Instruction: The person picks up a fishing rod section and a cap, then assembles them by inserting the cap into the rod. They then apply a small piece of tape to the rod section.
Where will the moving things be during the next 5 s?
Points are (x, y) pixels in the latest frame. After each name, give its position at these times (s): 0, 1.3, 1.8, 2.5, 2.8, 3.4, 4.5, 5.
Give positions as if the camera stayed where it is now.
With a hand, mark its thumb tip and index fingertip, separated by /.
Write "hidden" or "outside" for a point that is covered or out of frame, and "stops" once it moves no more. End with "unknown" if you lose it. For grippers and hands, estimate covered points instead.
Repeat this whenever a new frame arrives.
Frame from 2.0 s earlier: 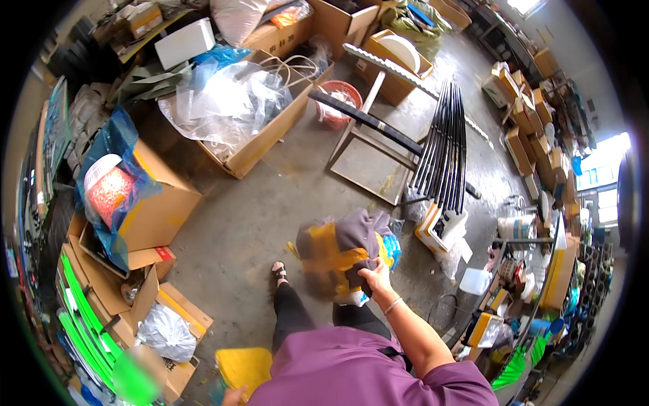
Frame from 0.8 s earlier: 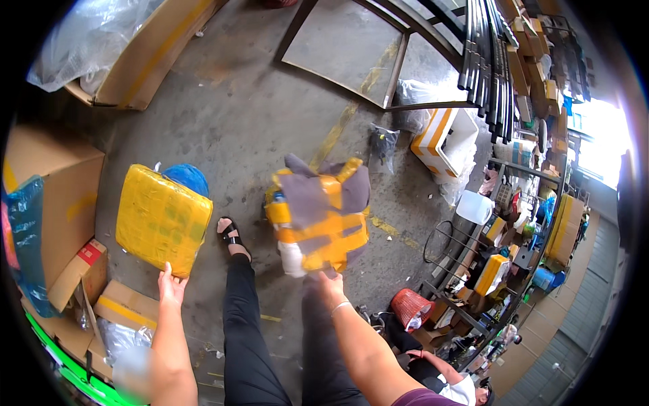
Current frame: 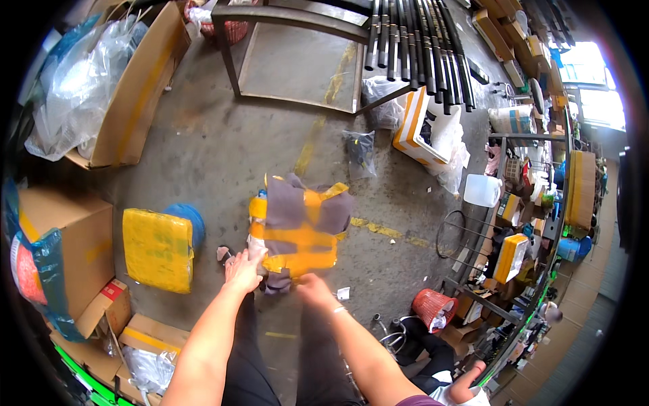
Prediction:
gray cushioned stool with yellow tape: (301, 231) (315, 221) stops
black fishing rod section: outside outside (381, 6) (393, 4) (390, 2) outside outside hidden
left hand: (261, 279)/(262, 251) (349, 250)/(336, 247) (381, 103)/(368, 91) (388, 79)/(391, 83) (390, 80)/(390, 81) (304, 65)/(292, 60) (277, 105)/(264, 108) (370, 267)/(363, 265)
right hand: (297, 288)/(301, 282) (417, 341)/(416, 339) (465, 313)/(462, 313) (488, 283)/(486, 283) (485, 283)/(484, 283) (482, 281)/(481, 280) (485, 289)/(483, 288) (469, 298)/(467, 298)

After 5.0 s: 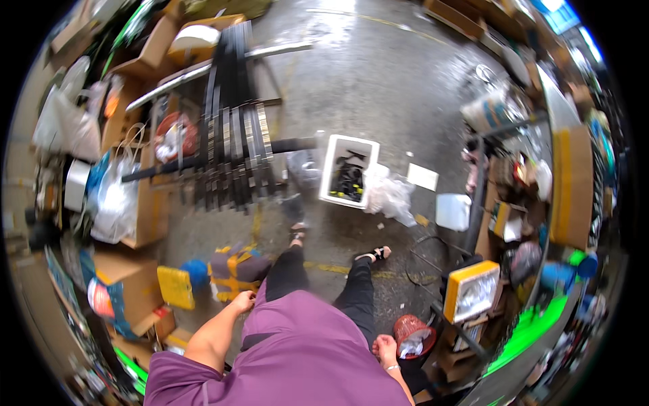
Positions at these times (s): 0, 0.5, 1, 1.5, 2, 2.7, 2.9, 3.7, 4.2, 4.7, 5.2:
left hand: (258, 300)/(258, 299) (333, 261)/(333, 257) (343, 242)/(339, 239) (384, 154)/(379, 153) (378, 101)/(371, 110) (401, 17)/(394, 15) outside (509, 20)/(507, 16) (562, 80)/(557, 76) (590, 127)/(591, 128) (599, 175)/(603, 181)
right hand: (378, 338)/(378, 337) (410, 333)/(411, 331) (437, 298)/(435, 300) (485, 206)/(483, 210) (495, 153)/(495, 166) (509, 64)/(511, 68) (501, 77)/(502, 83) (542, 73)/(543, 74) (527, 77)/(526, 74) (548, 96)/(546, 94) (566, 113)/(565, 110)

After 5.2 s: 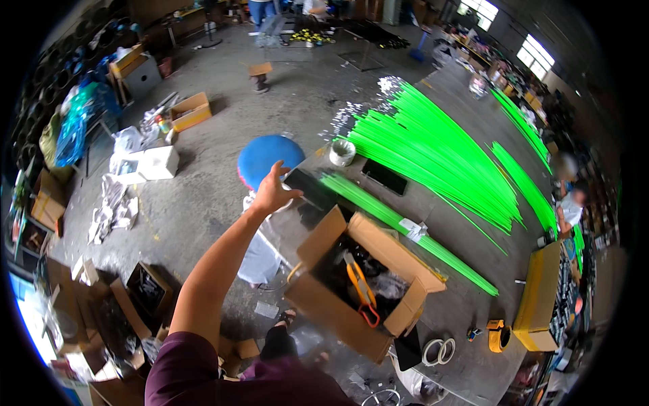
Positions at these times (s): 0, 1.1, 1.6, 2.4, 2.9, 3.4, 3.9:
plastic-lined glue cup with stick: (342, 152) (333, 150) (324, 144) outside outside outside outside
left hand: (299, 194)/(281, 160) (326, 163)/(327, 136) (318, 158)/(318, 133) outside/(459, 387) outside outside outside
right hand: (397, 386)/(398, 390) outside outside outside outside outside outside

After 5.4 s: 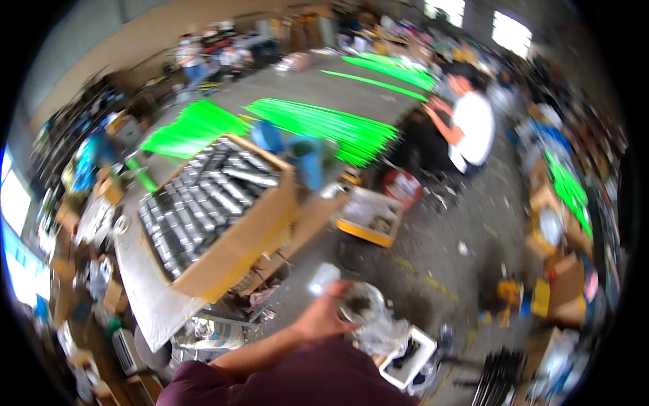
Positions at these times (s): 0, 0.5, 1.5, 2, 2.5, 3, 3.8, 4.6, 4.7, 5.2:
gray cushioned stool with yellow tape: (501, 300) (501, 300) (501, 300) (501, 300) (501, 300) (501, 300) (502, 267) (496, 278) stops
plastic-lined glue cup with stick: (360, 304) (436, 261) (529, 211) (568, 241) (584, 282) (566, 327) (530, 336) (525, 340) (524, 338) (517, 341)
left hand: (359, 323)/(352, 283) (431, 279)/(441, 244) (527, 213)/(533, 204) (567, 242)/(571, 235) (582, 280)/(587, 282) (565, 321)/(568, 332) (528, 330)/(533, 341) (524, 333)/(530, 342) (523, 332)/(528, 341) (518, 334)/(522, 344)
right hand: (407, 375)/(408, 378) outside (403, 325)/(397, 329) (467, 310)/(461, 313) (438, 283)/(437, 283) (491, 292)/(486, 293) (498, 259)/(494, 271) (496, 265)/(495, 277) (496, 265)/(493, 277) (479, 314)/(472, 324)

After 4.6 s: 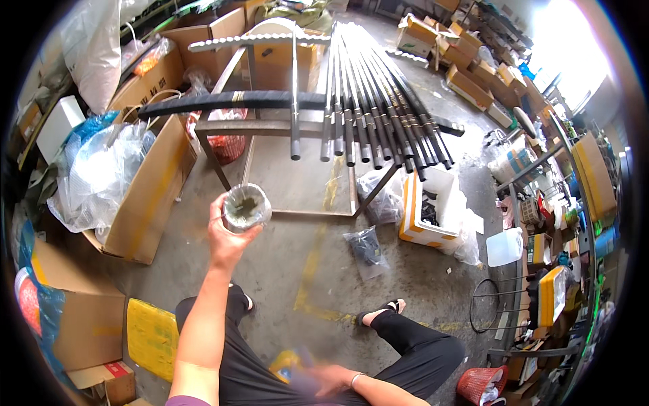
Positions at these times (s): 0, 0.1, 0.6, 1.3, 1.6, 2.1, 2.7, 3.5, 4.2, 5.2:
plastic-lined glue cup with stick: (246, 207) (252, 213) (282, 207) (271, 188) (268, 190) (292, 206) (332, 269) (343, 273) stops
left hand: (262, 226)/(235, 195) (269, 228)/(242, 197) (294, 225)/(270, 193) (288, 204)/(261, 176) (283, 207)/(257, 178) (299, 224)/(281, 189) (334, 283)/(325, 260) (324, 297)/(311, 278) (421, 244)/(418, 223) (377, 213)/(375, 209)
right hand: (318, 394)/(303, 371) (318, 393)/(306, 370) (376, 281)/(383, 260) (400, 170)/(405, 153) (402, 173)/(408, 154) (383, 274)/(385, 254) (387, 300)/(386, 295) (389, 310)/(388, 300) (405, 283)/(404, 273) (407, 272)/(405, 259)

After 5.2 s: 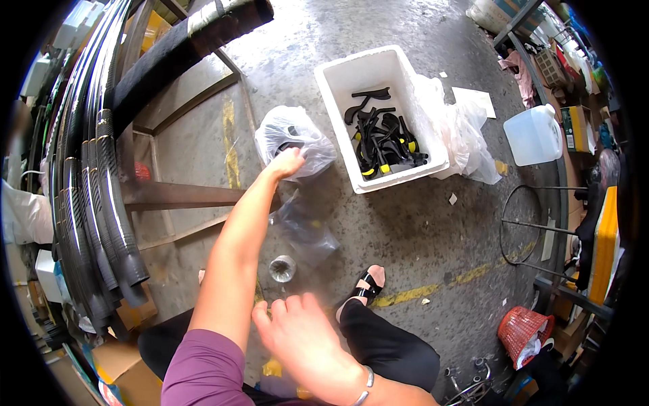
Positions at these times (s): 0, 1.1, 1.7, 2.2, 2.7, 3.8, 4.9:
white plastic bag of grips: (295, 142) (294, 151) (286, 161) stops
short black tubular cap: hidden hidden (271, 173) (239, 279) (245, 316) (258, 310) (255, 302)
left hand: (300, 163)/(299, 156) (284, 168)/(275, 155) (280, 181)/(258, 155) (231, 291)/(254, 284) (234, 327)/(260, 323) (249, 333)/(265, 315) (253, 328)/(266, 309)
right hand: (282, 330)/(274, 307) (262, 338)/(256, 321) (255, 341)/(251, 328) (288, 288)/(298, 266) (255, 305)/(246, 298) (264, 294)/(252, 275) (261, 296)/(248, 285)

